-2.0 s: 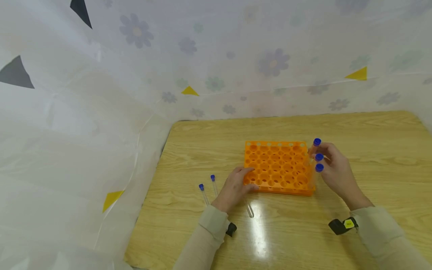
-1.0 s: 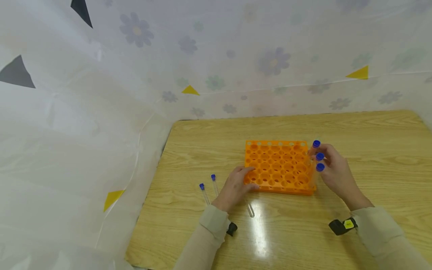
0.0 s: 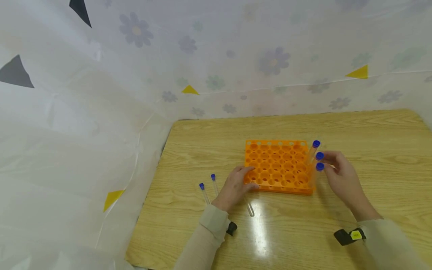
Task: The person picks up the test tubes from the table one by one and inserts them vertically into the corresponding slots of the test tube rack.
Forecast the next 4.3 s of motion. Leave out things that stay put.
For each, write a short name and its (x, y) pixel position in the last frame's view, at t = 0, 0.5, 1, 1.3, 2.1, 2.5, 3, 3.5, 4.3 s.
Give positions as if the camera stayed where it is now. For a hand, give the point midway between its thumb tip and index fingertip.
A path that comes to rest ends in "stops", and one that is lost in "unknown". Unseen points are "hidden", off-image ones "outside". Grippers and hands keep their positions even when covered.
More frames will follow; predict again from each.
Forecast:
clear test tube with blue cap: (246, 199) (246, 199) (246, 199) (246, 199) (246, 199) (244, 193) (243, 193) (241, 191) (235, 176)
left hand: (259, 177) (258, 176) (259, 177) (258, 176) (241, 183) (244, 188) (241, 187) (239, 185) (236, 172)
right hand: (323, 159) (319, 175) (311, 180) stops

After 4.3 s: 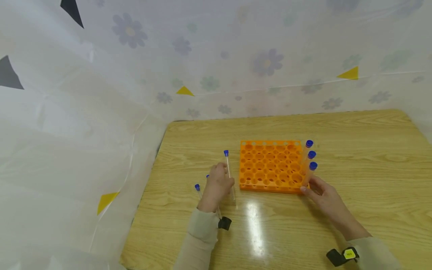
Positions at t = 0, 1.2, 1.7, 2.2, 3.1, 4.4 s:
clear test tube with blue cap: (230, 176) (274, 161) (287, 167) (291, 168) (292, 171) (295, 173)
left hand: (231, 173) (276, 167) (291, 169) (298, 172) (298, 175) (299, 177)

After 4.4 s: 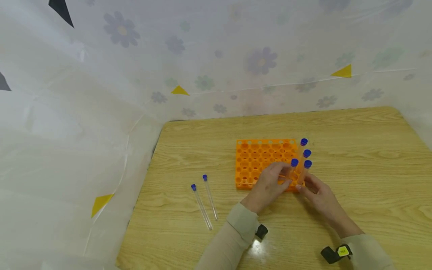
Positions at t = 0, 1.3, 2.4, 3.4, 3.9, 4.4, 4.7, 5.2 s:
clear test tube with blue cap: (211, 197) (211, 197) (211, 197) (211, 199) (214, 198) (217, 196) (218, 192) (220, 183)
left hand: (294, 175) (254, 159) (214, 173) (210, 186) (213, 187) (217, 183) (219, 177) (221, 166)

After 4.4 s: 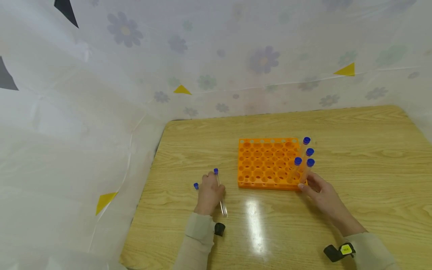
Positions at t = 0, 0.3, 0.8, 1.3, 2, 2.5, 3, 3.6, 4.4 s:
clear test tube with blue cap: (221, 194) (221, 189) (224, 180) (228, 175) (237, 166) (244, 158) (262, 155) (278, 153) (288, 155)
left hand: (220, 182) (221, 176) (223, 165) (228, 159) (237, 153) (248, 146) (266, 147) (283, 145) (294, 148)

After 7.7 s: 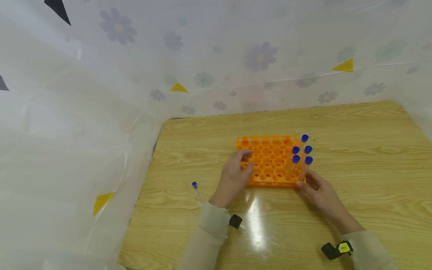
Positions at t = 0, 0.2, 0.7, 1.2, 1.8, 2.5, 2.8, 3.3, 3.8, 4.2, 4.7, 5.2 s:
clear test tube with blue cap: (202, 203) (202, 203) (202, 203) (202, 203) (202, 203) (205, 205) (207, 203) (212, 200) (216, 188) (221, 178) (231, 165) (242, 154)
left hand: (256, 158) (245, 159) (221, 165) (206, 175) (202, 190) (201, 191) (203, 190) (208, 185) (215, 175) (222, 165) (233, 153) (246, 144)

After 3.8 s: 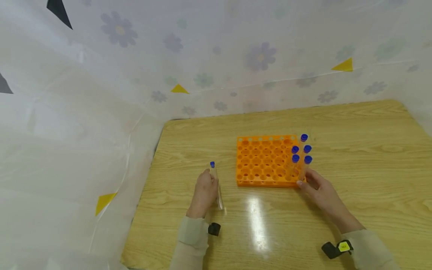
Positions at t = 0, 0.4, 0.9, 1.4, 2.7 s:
clear test tube with blue cap: (217, 186) (222, 176) (231, 163) (242, 153) (271, 145)
left hand: (216, 175) (223, 165) (233, 153) (246, 144) (277, 137)

